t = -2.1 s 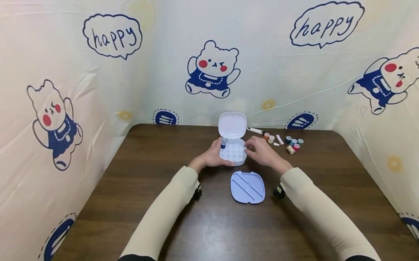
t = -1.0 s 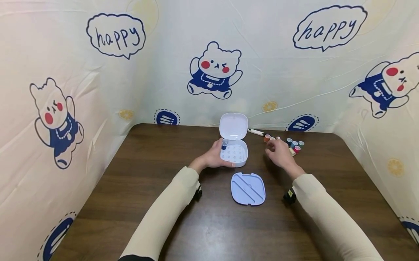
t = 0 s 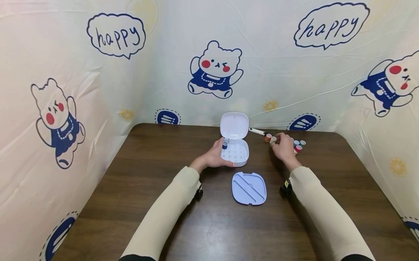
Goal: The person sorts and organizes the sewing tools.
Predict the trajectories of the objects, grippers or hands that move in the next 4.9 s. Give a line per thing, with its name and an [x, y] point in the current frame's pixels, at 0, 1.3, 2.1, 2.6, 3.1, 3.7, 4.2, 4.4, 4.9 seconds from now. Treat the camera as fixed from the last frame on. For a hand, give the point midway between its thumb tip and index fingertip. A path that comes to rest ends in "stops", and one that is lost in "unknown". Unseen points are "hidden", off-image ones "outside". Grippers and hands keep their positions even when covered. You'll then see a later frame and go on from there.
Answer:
cream thread spool: [273, 140] [271, 142] [266, 145] [259, 145] [254, 144] [250, 143] [246, 142] [245, 142] [242, 143]
right hand: [269, 139] [267, 139] [262, 142] [255, 142] [250, 141] [246, 140] [243, 139] [241, 139] [238, 139]

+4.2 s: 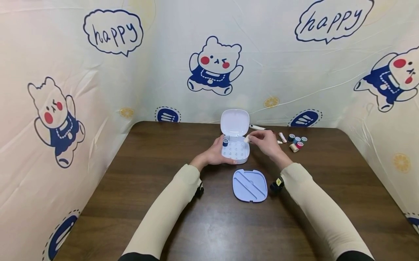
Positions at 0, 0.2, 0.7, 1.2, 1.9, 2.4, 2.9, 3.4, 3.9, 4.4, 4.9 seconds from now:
cream thread spool: [247, 139] [245, 140] [242, 140] [239, 140] [235, 141] [233, 142] stops
right hand: [244, 136] [242, 136] [239, 136] [235, 136] [229, 138] [227, 140] [225, 141] [224, 141] [224, 141] [227, 142] [231, 143]

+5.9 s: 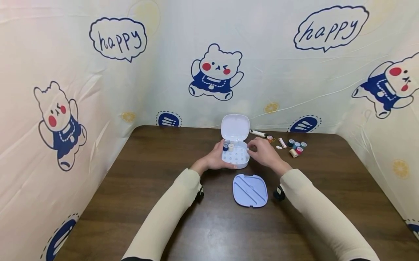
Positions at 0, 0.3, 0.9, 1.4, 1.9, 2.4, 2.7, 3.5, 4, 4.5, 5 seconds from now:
orange thread spool: [269, 139] [269, 139] [269, 139] [269, 139] [268, 139] [268, 139] [268, 141] [266, 145] [262, 146] [257, 147] [253, 147]
right hand: [242, 149] [245, 149] [256, 147] [261, 144] [265, 138] [263, 138] [263, 140] [261, 141] [258, 143] [253, 144] [249, 144]

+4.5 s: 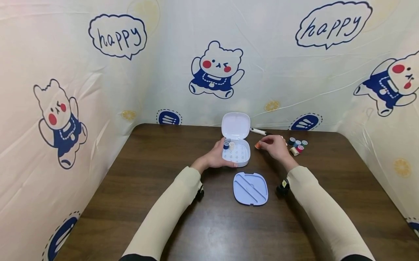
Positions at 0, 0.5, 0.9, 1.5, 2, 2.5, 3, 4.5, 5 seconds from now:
orange thread spool: [258, 145] [254, 145] [252, 145] [251, 144] [245, 144] [241, 144] [239, 145] stops
right hand: [254, 142] [250, 142] [249, 143] [247, 142] [240, 141] [235, 142] [233, 144] [230, 146] [233, 145]

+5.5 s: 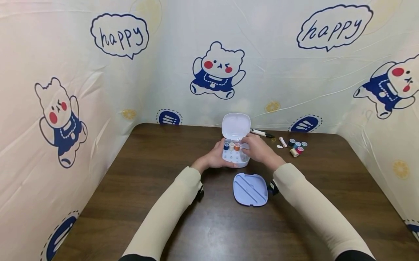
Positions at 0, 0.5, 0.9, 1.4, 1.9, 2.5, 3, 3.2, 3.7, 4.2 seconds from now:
tan thread spool: [295, 152] [295, 152] [295, 152] [295, 152] hidden hidden [291, 152] [289, 153] [286, 155] [281, 157]
right hand: [235, 147] [241, 147] [245, 148] [252, 147] [266, 149] [281, 151] [282, 151] [283, 151] [280, 153] [274, 157]

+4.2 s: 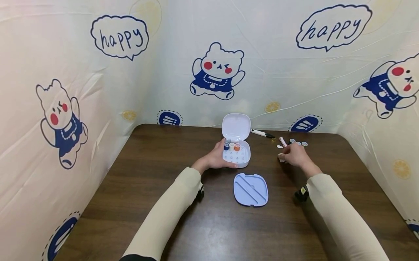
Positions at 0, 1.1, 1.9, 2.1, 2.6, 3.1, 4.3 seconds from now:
tan thread spool: [282, 157] [266, 152] [253, 148] [251, 146] [247, 145] [244, 145] [243, 146]
right hand: [275, 157] [260, 150] [247, 146] [244, 145] [240, 144] [238, 144] [236, 147]

